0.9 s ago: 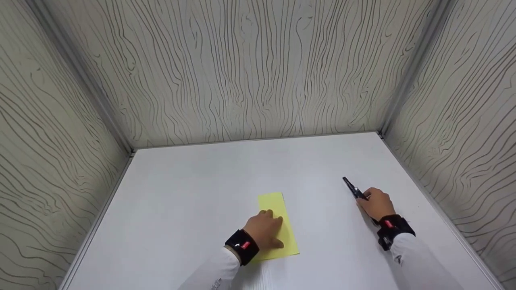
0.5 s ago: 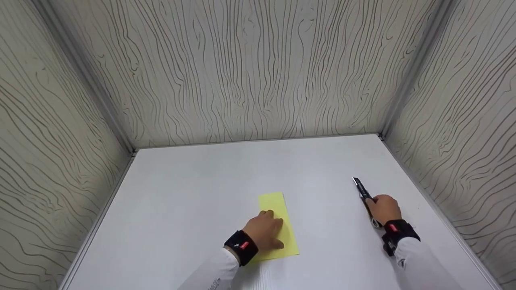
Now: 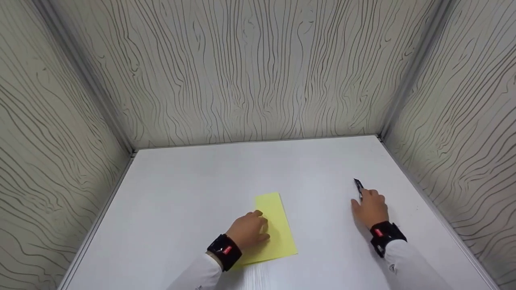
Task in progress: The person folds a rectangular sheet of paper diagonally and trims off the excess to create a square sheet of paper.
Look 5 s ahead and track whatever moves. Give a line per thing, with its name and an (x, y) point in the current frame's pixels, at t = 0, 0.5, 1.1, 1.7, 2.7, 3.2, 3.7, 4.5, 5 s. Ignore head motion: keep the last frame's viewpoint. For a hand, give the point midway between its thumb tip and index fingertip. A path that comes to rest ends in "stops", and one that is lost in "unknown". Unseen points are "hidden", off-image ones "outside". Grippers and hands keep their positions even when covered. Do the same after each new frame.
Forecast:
large yellow paper sheet: (261, 250) (264, 247) (264, 236) (269, 228) (278, 223) (278, 222) (276, 220) (277, 209) (275, 208)
narrow yellow paper strip: (276, 223) (275, 223) (274, 218) (281, 211) (325, 201) stops
left hand: (272, 240) (262, 257) (267, 246) (270, 237) (274, 238) (268, 239) (267, 242) (270, 224) (265, 217)
right hand: (362, 202) (306, 211) (277, 233) (284, 231) (323, 217) (306, 212) (293, 221) (293, 212) (296, 207)

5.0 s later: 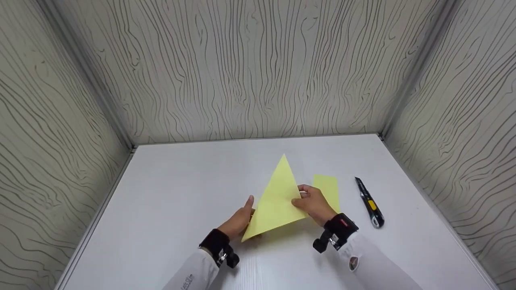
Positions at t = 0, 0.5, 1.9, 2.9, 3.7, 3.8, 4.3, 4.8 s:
left hand: (265, 215) (272, 225) (248, 217) (271, 222) (264, 233) (262, 235) (254, 243) (252, 243)
right hand: (297, 204) (300, 208) (304, 224) (287, 223) (280, 217) (280, 215) (287, 207) (296, 199)

